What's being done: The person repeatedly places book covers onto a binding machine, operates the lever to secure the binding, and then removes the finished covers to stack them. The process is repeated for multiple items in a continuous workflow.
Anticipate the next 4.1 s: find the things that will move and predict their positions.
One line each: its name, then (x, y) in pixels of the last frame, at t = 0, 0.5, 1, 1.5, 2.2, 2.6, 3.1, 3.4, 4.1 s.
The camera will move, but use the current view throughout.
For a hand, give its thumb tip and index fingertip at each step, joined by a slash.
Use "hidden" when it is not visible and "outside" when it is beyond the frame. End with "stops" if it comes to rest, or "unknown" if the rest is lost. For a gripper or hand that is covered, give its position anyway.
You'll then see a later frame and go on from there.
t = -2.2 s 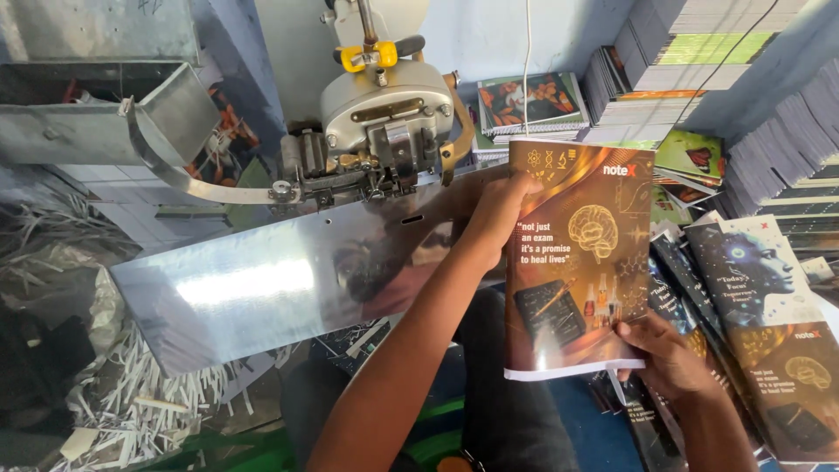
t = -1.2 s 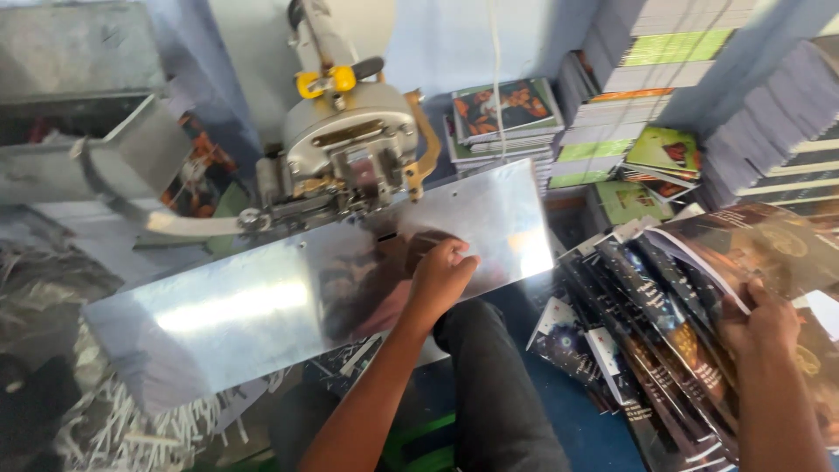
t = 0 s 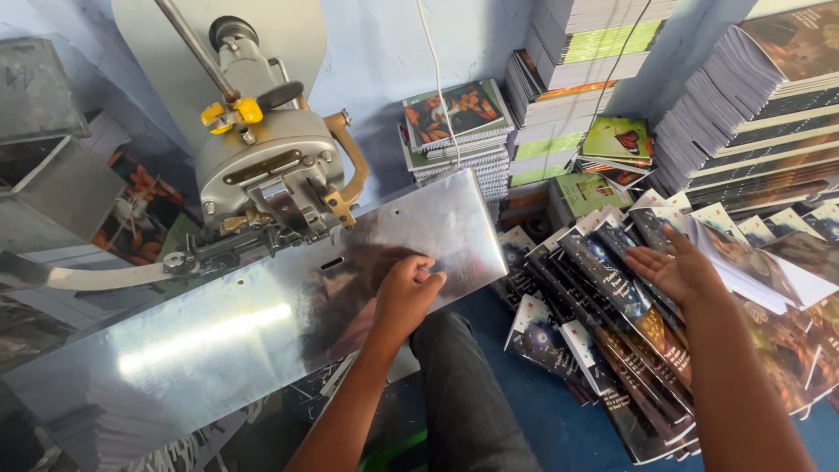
left hand: (441, 275)/(430, 263) (429, 276)/(421, 261) (368, 284)/(362, 266) (245, 323)/(238, 300) (3, 460)/outside outside outside outside outside
right hand: (666, 229)/(665, 241) (612, 173)/(606, 175) (447, 225)/(440, 201) (301, 292)/(295, 262) (240, 315)/(230, 277) (239, 318)/(227, 279) (239, 320)/(224, 281) (216, 321)/(210, 283) outside

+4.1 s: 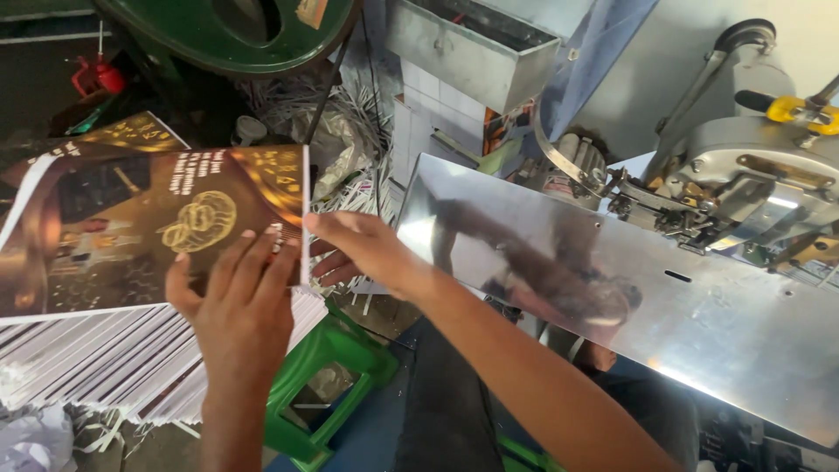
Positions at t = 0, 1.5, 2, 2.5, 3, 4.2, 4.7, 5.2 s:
brown noteX notebook with brain cover: (155, 231) (399, 190) (492, 222) (520, 231) (536, 231) (492, 233) (474, 235) (444, 222)
left hand: (277, 266)/(288, 246) (334, 244)/(323, 227) (404, 215)/(408, 193) (460, 198)/(482, 175) (497, 189)/(529, 166) (397, 263)/(399, 247) (381, 267)/(378, 248) (334, 260)/(336, 236)
right hand: (314, 220)/(304, 233) (469, 272)/(465, 259) (542, 261)/(583, 201) (550, 284)/(545, 275) (572, 287)/(568, 281) (550, 286)/(544, 277) (549, 283)/(568, 238) (524, 316)/(517, 299)

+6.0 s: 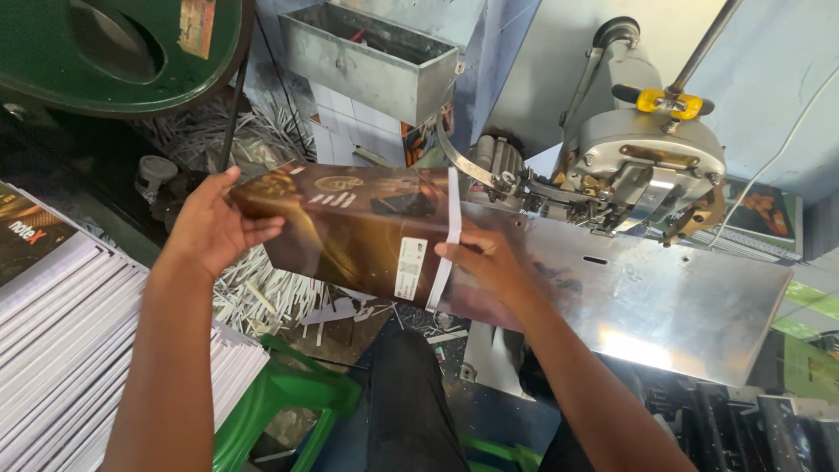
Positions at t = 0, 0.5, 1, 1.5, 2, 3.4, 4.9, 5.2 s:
brown noteX notebook with brain cover: (357, 229) (390, 239) (424, 250) (470, 261) (505, 269) (533, 278) (593, 293) (599, 295)
left hand: (235, 173)/(263, 187) (311, 186)/(315, 180) (358, 194)/(352, 192) (404, 206)/(391, 204) (438, 213)/(422, 209) (469, 220)/(451, 213) (520, 250)/(531, 227) (523, 251)/(535, 226)
right hand: (441, 251)/(434, 245) (476, 224)/(471, 215) (511, 227)/(515, 240) (561, 237)/(564, 253) (603, 244)/(604, 257) (632, 264)/(639, 233) (698, 277)/(703, 245) (703, 278)/(708, 245)

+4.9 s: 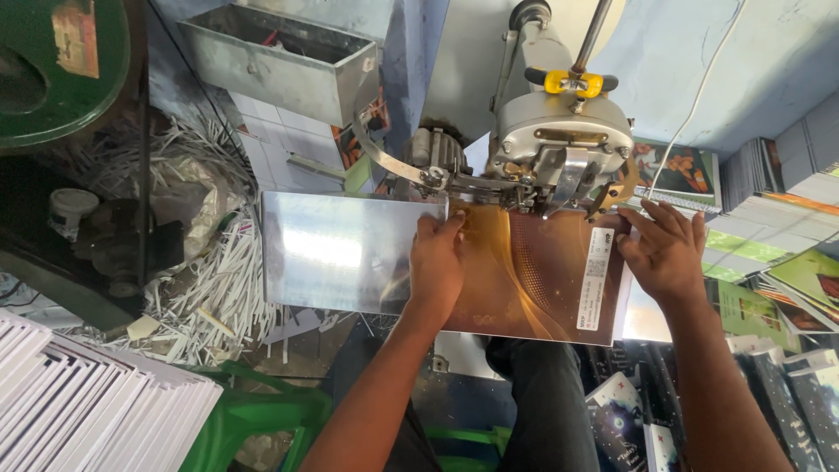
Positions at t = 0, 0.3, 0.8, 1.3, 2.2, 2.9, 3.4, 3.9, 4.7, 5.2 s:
brown noteX notebook with brain cover: (531, 273) (536, 274) (554, 275) (585, 278) (595, 275) (602, 282) (665, 288) (774, 300) (808, 315) (786, 342)
left hand: (456, 241)/(463, 217) (459, 241)/(467, 215) (473, 247)/(484, 218) (498, 252)/(510, 223) (510, 254)/(523, 225) (521, 267)/(525, 228) (586, 297)/(577, 258) (733, 272)/(698, 286) (707, 276)/(707, 296) (674, 269)/(679, 283)
right hand: (623, 243)/(624, 212) (628, 243)/(629, 211) (637, 238)/(643, 214) (555, 238)/(561, 209) (570, 238)/(573, 207) (611, 266)/(606, 211) (673, 265)/(672, 218) (784, 284)/(784, 274) (786, 392)/outside (796, 443)/(751, 405)

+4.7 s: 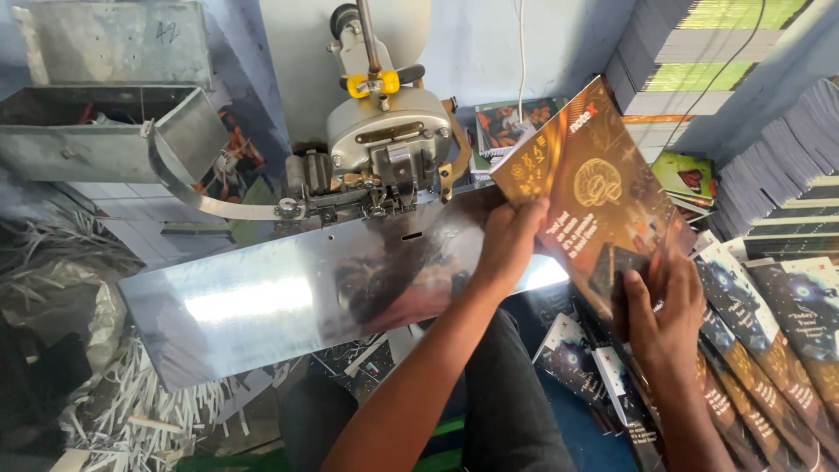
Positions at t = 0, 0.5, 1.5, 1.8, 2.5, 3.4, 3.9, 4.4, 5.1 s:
brown noteX notebook with brain cover: (596, 210) (590, 240) (563, 256) (571, 252) (696, 272) (777, 299) (738, 314) stops
left hand: (540, 202)/(548, 219) (519, 206)/(531, 215) (508, 227)/(503, 219) (513, 226)/(509, 221) (512, 235)/(504, 217) (539, 252)/(529, 233) (535, 251)/(525, 233) (528, 249)/(520, 232) (450, 257)/(444, 236)
right hand: (635, 276)/(680, 256) (659, 314)/(626, 295) (624, 312)/(612, 304) (630, 311)/(631, 297) (729, 342)/(738, 334) (754, 328)/(739, 327) (675, 334)/(661, 335) (676, 280)/(680, 274) (519, 251)/(523, 225)

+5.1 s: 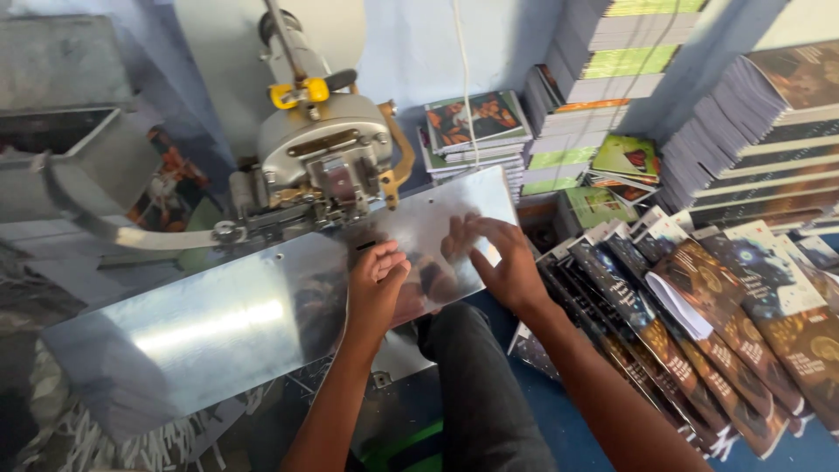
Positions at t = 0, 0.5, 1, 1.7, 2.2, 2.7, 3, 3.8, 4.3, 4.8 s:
left hand: (404, 265)/(397, 245) (317, 287)/(311, 266) (185, 345)/(175, 323) outside outside outside outside outside outside outside
right hand: (471, 253)/(472, 226) (361, 283)/(347, 263) (298, 302)/(265, 279) (204, 313)/(174, 263) (205, 308)/(179, 258) (202, 310)/(177, 260) (184, 306)/(167, 258) outside outside outside/(85, 455)

